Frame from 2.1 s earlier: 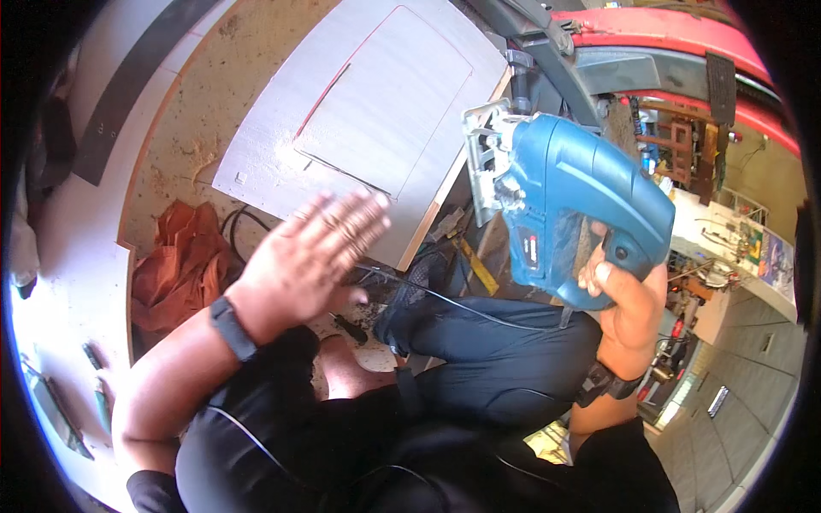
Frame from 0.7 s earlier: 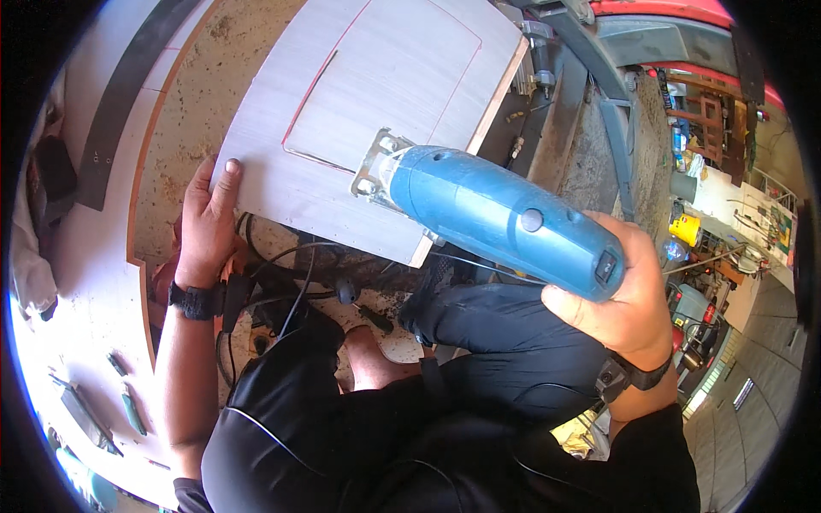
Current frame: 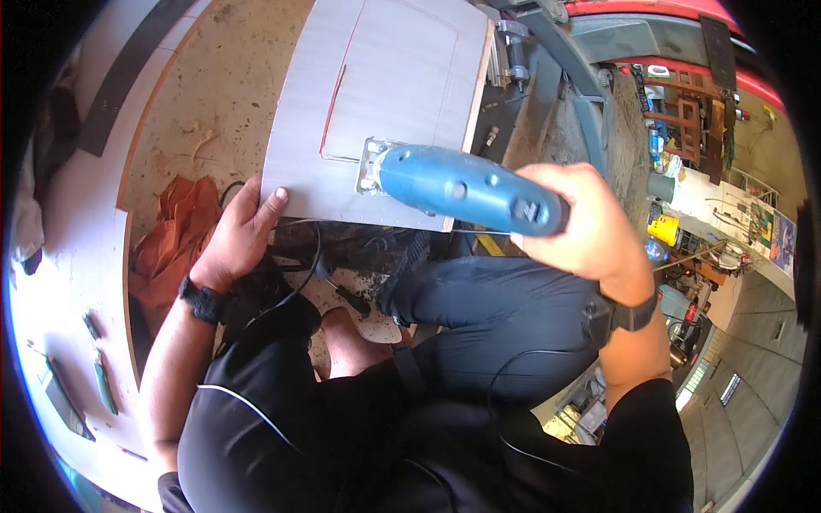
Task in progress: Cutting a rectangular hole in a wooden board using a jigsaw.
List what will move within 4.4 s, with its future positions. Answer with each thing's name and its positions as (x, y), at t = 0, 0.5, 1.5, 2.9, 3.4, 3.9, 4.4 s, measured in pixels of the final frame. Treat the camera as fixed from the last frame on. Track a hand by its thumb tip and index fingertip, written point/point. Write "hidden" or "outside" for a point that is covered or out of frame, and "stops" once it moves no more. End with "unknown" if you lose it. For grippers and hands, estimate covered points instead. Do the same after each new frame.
blue jigsaw: (459, 186) (427, 176) (414, 182) (424, 160) (411, 159) (406, 166) (401, 174)
left hand: (282, 190)/(289, 184) (297, 191)/(288, 179) (308, 212)/(292, 203) (298, 188)/(286, 184) stops
right hand: (519, 238)/(504, 194) (483, 216)/(465, 172) (483, 228)/(472, 189) (488, 214)/(487, 178) (477, 212)/(468, 168) (462, 217)/(448, 165) (454, 222)/(451, 184)

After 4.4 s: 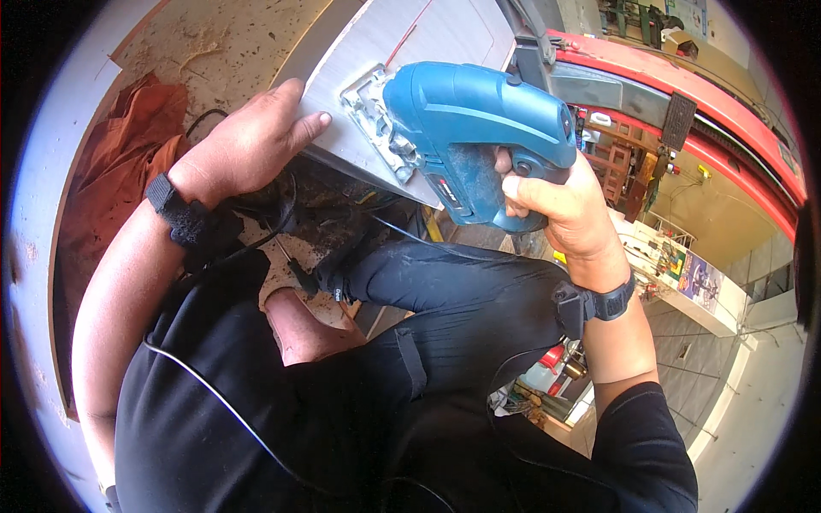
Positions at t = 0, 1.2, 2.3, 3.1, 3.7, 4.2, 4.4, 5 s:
blue jigsaw: (464, 131) (465, 128) (464, 126) (473, 129) (466, 127) (465, 130) (464, 127) (571, 151)
left hand: (325, 116)/(294, 115) (321, 120)/(295, 113) (321, 121)/(293, 116) (324, 121)/(296, 115) (323, 122)/(293, 117) (322, 123)/(292, 118) (321, 124)/(291, 119) (307, 174)/(364, 88)
right hand: (512, 181)/(501, 153) (509, 185)/(496, 158) (513, 182)/(505, 158) (519, 186)/(509, 147) (513, 188)/(502, 161) (510, 189)/(498, 164) (514, 188)/(501, 163) (606, 223)/(593, 177)

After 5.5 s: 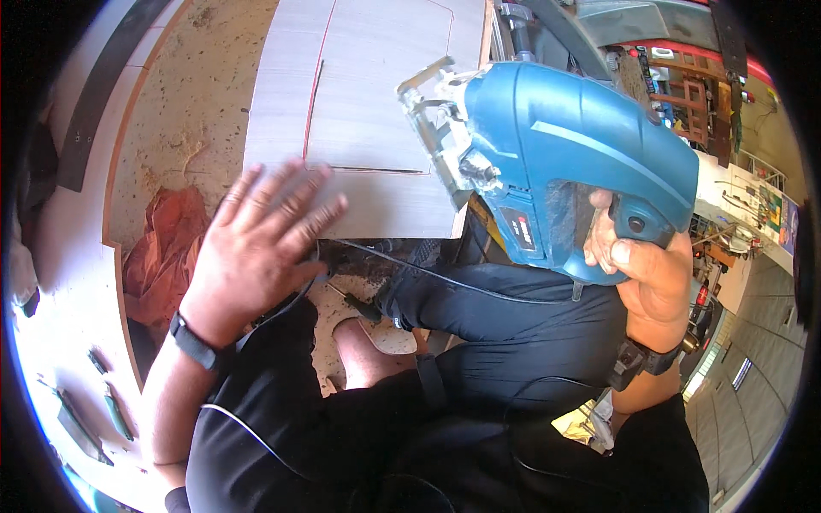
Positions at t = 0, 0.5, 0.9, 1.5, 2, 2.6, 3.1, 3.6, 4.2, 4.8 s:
blue jigsaw: (558, 154) (467, 193) (431, 184) (404, 192) (438, 197) (448, 200) (445, 197) (451, 198) (446, 207) (452, 210)
left hand: (293, 252)/(291, 165) (266, 209)/(260, 197) (269, 227)/(275, 219) (273, 229)/(274, 215) (276, 231)/(272, 222) (277, 232)/(272, 225) (278, 236)/(275, 224) (276, 236)/(272, 225) (275, 237)/(271, 225) (275, 237)/(276, 217)
right hand: (617, 248)/(601, 181) (549, 284)/(537, 230) (514, 266)/(501, 211) (480, 284)/(467, 207) (484, 291)/(488, 236) (486, 299)/(495, 256) (479, 297)/(494, 250) (487, 308)/(498, 251) (486, 309)/(491, 249) (483, 308)/(494, 262)

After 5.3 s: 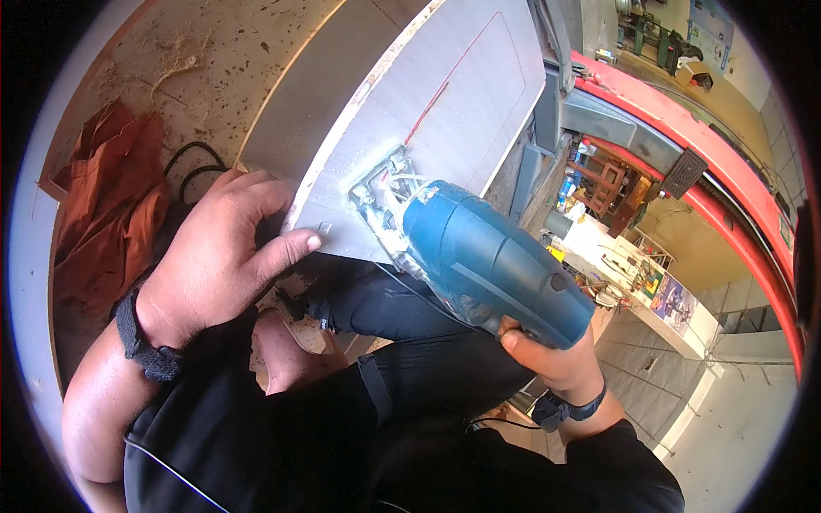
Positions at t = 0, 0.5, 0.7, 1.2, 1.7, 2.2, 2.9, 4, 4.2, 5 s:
blue jigsaw: (481, 259) (488, 268) (478, 266) (479, 266) (489, 264) (497, 268) (485, 271) (479, 278) (479, 278) (537, 324)
white wooden board with red rectangle outline: (428, 123) (430, 126) (428, 128) (427, 126) (429, 123) (429, 126) (435, 127) (447, 144) (444, 144) (419, 162)
left hand: (317, 244)/(298, 215) (317, 241)/(293, 216) (319, 241)/(291, 216) (320, 242)/(294, 216) (317, 242)/(293, 216) (317, 240)/(292, 214) (323, 236)/(296, 217) (316, 181)/(290, 182) (315, 172)/(291, 174) (290, 127)/(273, 130)
right hand: (503, 341)/(508, 308) (502, 354)/(510, 321) (494, 356)/(502, 321) (495, 367)/(499, 300) (506, 362)/(511, 300) (504, 359)/(511, 309) (508, 370)/(515, 321) (492, 368)/(492, 321) (492, 367)/(491, 318) (542, 388)/(544, 343)

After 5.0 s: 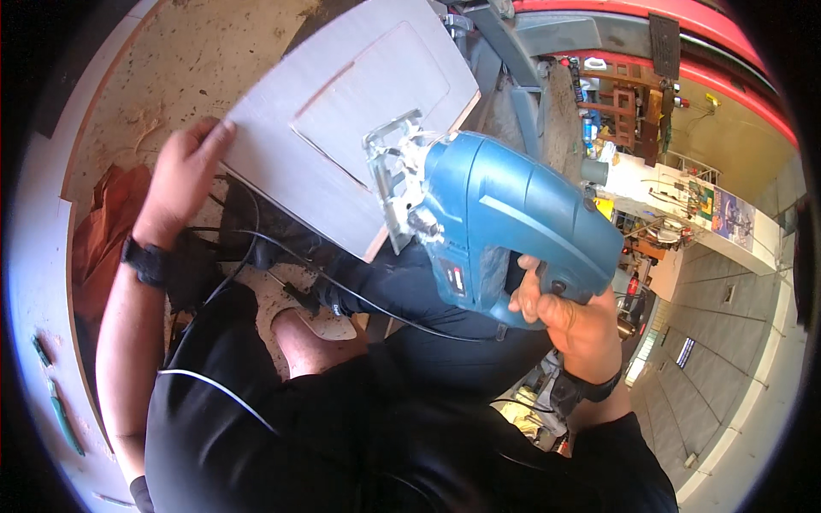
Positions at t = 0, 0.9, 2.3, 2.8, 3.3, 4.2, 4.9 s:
blue jigsaw: (500, 218) (496, 192) (373, 149) (380, 157) (382, 168) (346, 124) (335, 101)
white wooden board with red rectangle outline: (353, 122) (335, 99) (325, 101) (324, 101) (327, 101) (317, 104) (322, 100)
left hand: (219, 133)/(218, 143) (231, 145)/(231, 65) (206, 87)/(194, 69) (212, 85)/(196, 71) (210, 90)/(196, 72) (218, 80)/(201, 66) (219, 81)/(203, 60)
right hand: (535, 301)/(531, 246) (537, 257)/(520, 221) (428, 238)/(409, 183) (427, 241)/(422, 200) (425, 255)/(424, 210) (381, 191)/(395, 174) (366, 153)/(377, 127)

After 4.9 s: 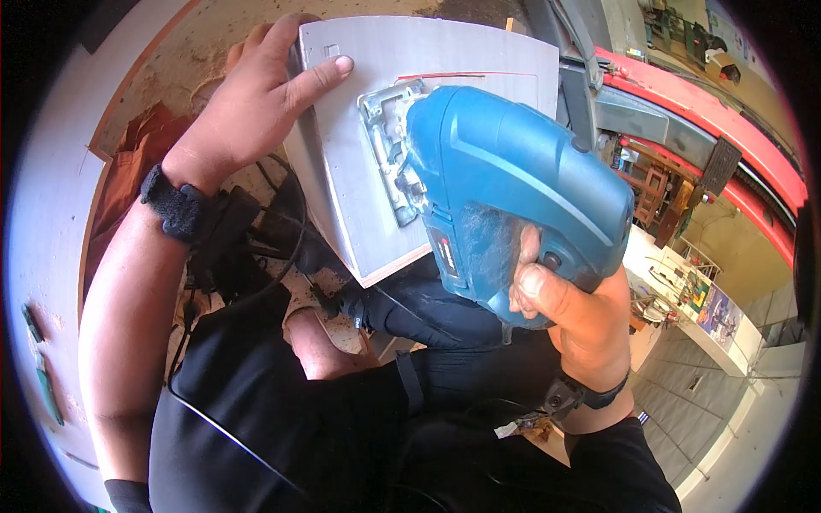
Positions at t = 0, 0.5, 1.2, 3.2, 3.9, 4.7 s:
blue jigsaw: (500, 190) (502, 181) (505, 174) (489, 177) (478, 191) (470, 194)
white wooden board with red rectangle outline: (430, 128) (428, 128) (428, 133) (429, 120) (406, 121) (402, 119)
left hand: (345, 70)/(319, 25) (343, 63)/(319, 29) (336, 61)/(314, 27) (348, 72)/(321, 35) (315, 107)/(299, 79) (318, 106)/(301, 79)
right hand: (527, 272)/(524, 231) (529, 258)/(528, 220) (531, 235)/(525, 221) (546, 235)/(512, 207) (512, 304)/(490, 260) (515, 301)/(495, 260)

